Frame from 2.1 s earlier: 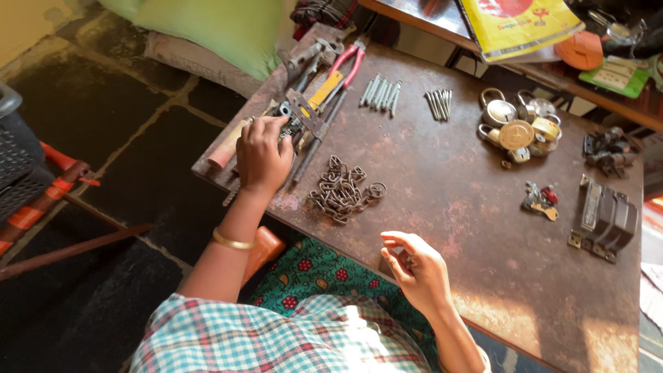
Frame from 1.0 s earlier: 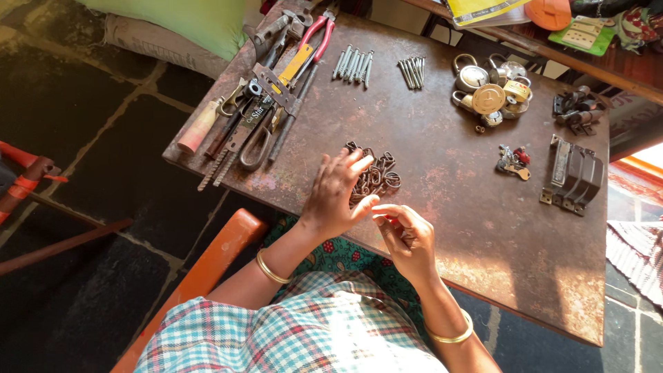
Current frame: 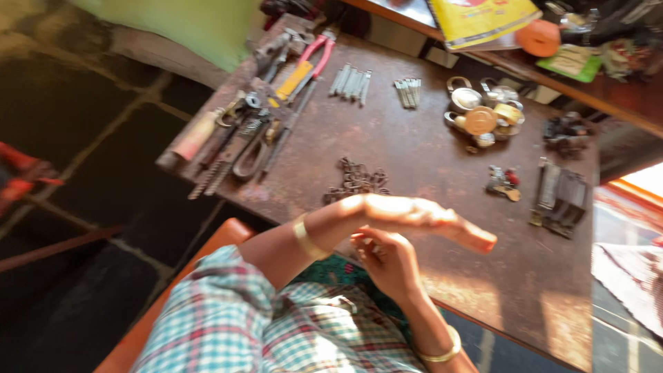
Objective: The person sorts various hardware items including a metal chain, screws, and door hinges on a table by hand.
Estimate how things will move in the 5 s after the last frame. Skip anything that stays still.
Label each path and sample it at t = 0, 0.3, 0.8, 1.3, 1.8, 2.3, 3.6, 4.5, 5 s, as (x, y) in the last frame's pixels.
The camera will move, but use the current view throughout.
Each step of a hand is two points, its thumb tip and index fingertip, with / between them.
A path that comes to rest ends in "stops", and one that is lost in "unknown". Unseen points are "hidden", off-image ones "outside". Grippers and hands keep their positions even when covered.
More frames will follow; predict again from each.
rusty metal chain: (357, 181) (357, 181) (326, 192) (314, 200) (304, 197) (300, 200) (281, 228) (289, 227) (273, 214)
left hand: (441, 222)/(473, 233) (354, 189)/(349, 157) (335, 210)/(319, 186) (311, 181)/(308, 177) (297, 172)/(289, 154) (306, 179)/(277, 149) (320, 211)/(315, 207) (310, 207)/(299, 179) (310, 203)/(300, 178)
right hand: (363, 249)/(357, 232) (346, 248)/(341, 232) (355, 227)/(351, 218) (354, 226)/(351, 216) (352, 225)/(350, 206) (362, 224)/(360, 215) (552, 279)/(513, 265) (585, 258)/(577, 254) (530, 210)/(536, 191)

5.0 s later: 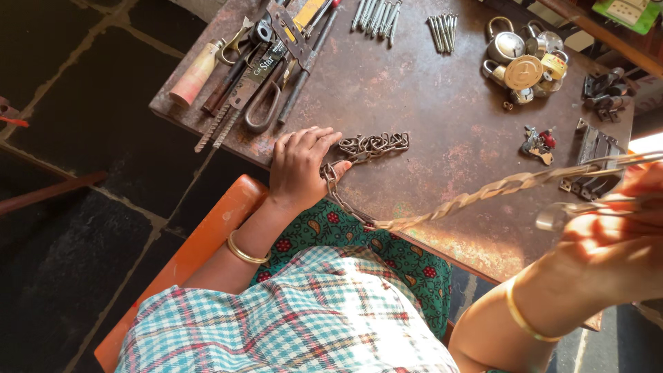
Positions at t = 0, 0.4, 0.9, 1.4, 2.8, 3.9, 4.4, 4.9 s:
rusty metal chain: (368, 186) (381, 157) (372, 157) (362, 159) (371, 165) (411, 138) stops
left hand: (349, 163)/(337, 134) (350, 162)/(336, 128) (349, 166)/(343, 136) (347, 165)/(345, 142) (345, 164)/(346, 154) (386, 112)/(384, 104) stops
right hand: (650, 200)/outside (526, 156)/(555, 120) (406, 138)/(401, 124) (388, 148)/(389, 141) (371, 114)/(366, 103) (470, 35)/(471, 33) (479, 26)/(488, 18) (473, 25)/(475, 20)

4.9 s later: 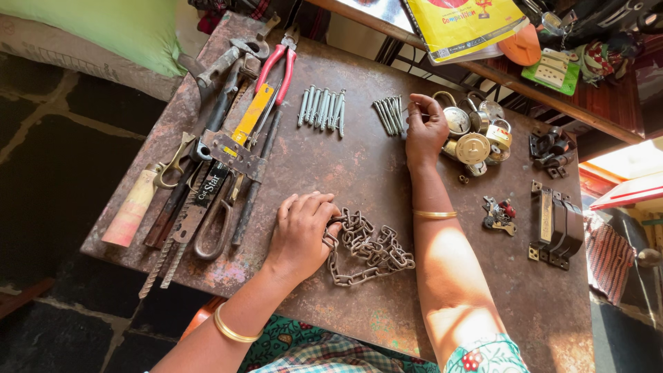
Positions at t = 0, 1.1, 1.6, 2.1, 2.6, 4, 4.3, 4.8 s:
rusty metal chain: (369, 248) (367, 244) (366, 245) (363, 248) (364, 247) (358, 246) (352, 250) (363, 243)
left hand: (336, 225)/(334, 213) (335, 225)/(333, 210) (334, 226)/(332, 211) (335, 227)/(330, 212) (335, 227)/(331, 214) (330, 229)/(328, 216) (332, 228)/(328, 201) (325, 211)/(320, 195)
right hand: (411, 103)/(412, 99) (400, 111)/(400, 107) (398, 113)/(397, 108) (412, 114)/(409, 105) (410, 159)/(399, 151) (428, 206)/(418, 198) (353, 255)/(358, 235) (399, 206)/(391, 196)

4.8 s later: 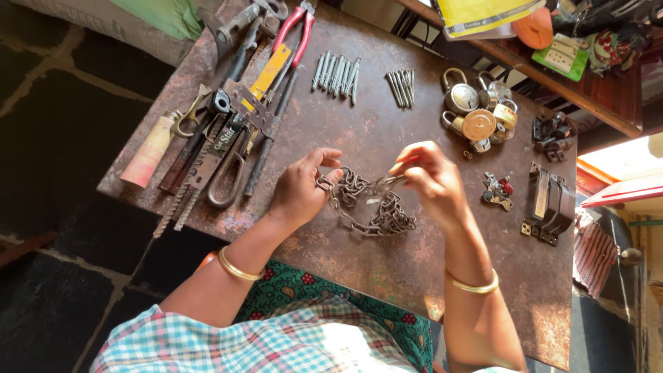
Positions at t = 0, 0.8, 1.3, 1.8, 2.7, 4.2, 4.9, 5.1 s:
rusty metal chain: (373, 204) (364, 197) (360, 196) (364, 195) (368, 190) (361, 188) (357, 189) (356, 193)
small white scrap: (373, 201) (373, 201) (373, 201) (373, 201) (373, 201) (373, 201) (373, 201) (365, 185)
left hand: (339, 171)/(335, 156) (331, 163)/(334, 153) (313, 175)/(331, 155) (318, 165)/(329, 151) (333, 176)/(337, 159) (348, 188)/(348, 163) (321, 155)/(317, 145) (323, 161)/(317, 148)
right hand: (410, 171)/(404, 160) (425, 171)/(413, 149) (378, 214)/(380, 195) (407, 177)/(405, 166) (402, 176)/(397, 165) (387, 160)/(374, 162) (384, 163)/(381, 147) (372, 183)/(369, 174)

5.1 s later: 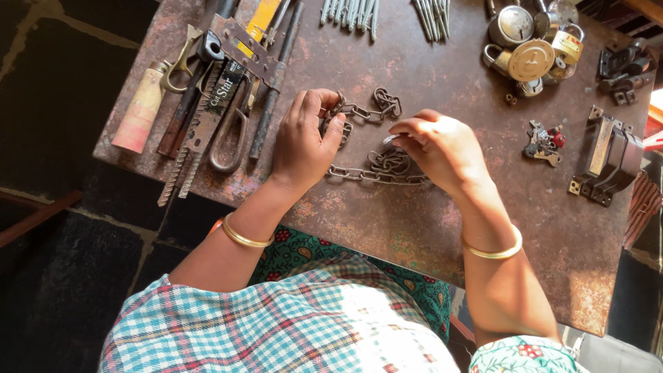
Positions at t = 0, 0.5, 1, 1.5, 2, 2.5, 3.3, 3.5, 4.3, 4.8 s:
rusty metal chain: (379, 153) (394, 154) (398, 156) (394, 155) (402, 153) (381, 136) (414, 172) (398, 189) (392, 180) (391, 185)
small white scrap: (390, 139) (435, 122) hidden hidden hidden hidden hidden hidden hidden hidden
left hand: (340, 115)/(332, 99) (342, 119)/(332, 98) (343, 124)/(339, 97) (365, 138)/(368, 108) (391, 181)/(396, 161) (383, 176)/(393, 153) (399, 227)/(416, 209) (394, 171)/(399, 142) (360, 134)/(367, 132) (346, 120)/(355, 119)
right hand: (398, 139)/(395, 129) (446, 130)/(442, 118) (576, 120)/(572, 94) (424, 143)/(424, 131) (478, 132)/(467, 117) (392, 168)/(383, 151) (386, 136)/(399, 112) (388, 134)/(388, 122) (414, 117)/(405, 100) (379, 136)/(381, 123)

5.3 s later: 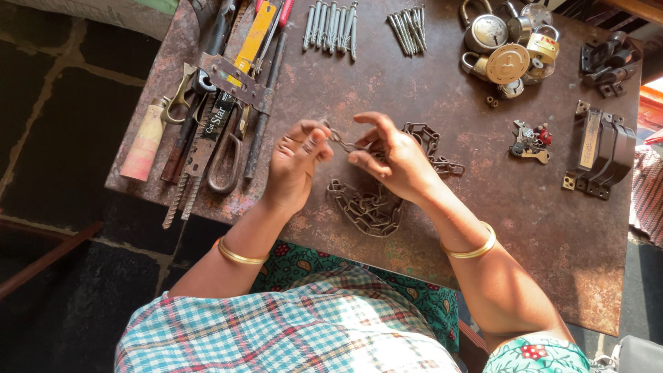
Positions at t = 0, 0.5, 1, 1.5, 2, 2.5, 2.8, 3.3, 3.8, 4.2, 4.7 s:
rusty metal chain: (377, 195) (375, 195) (377, 195) (373, 195) (376, 191) (371, 194) (366, 193) (367, 189) (375, 186) (373, 186) (359, 189)
left hand: (319, 137)/(323, 134) (315, 125)/(317, 120) (352, 157)/(350, 143) (345, 154)/(343, 148) (322, 141)/(322, 135) (288, 123)/(304, 120) (275, 119)/(284, 119) (321, 138)/(328, 115) (338, 159)/(362, 170) (342, 152)/(346, 159) (284, 130)/(303, 138)
right hand: (352, 158)/(358, 122) (355, 156)/(351, 141) (359, 150)/(360, 136) (356, 152)/(359, 124) (335, 178)/(336, 123) (339, 181)/(336, 140) (351, 198)/(338, 168) (371, 181)/(364, 162) (375, 158)/(370, 141) (358, 156)/(361, 135) (330, 183)/(329, 160)

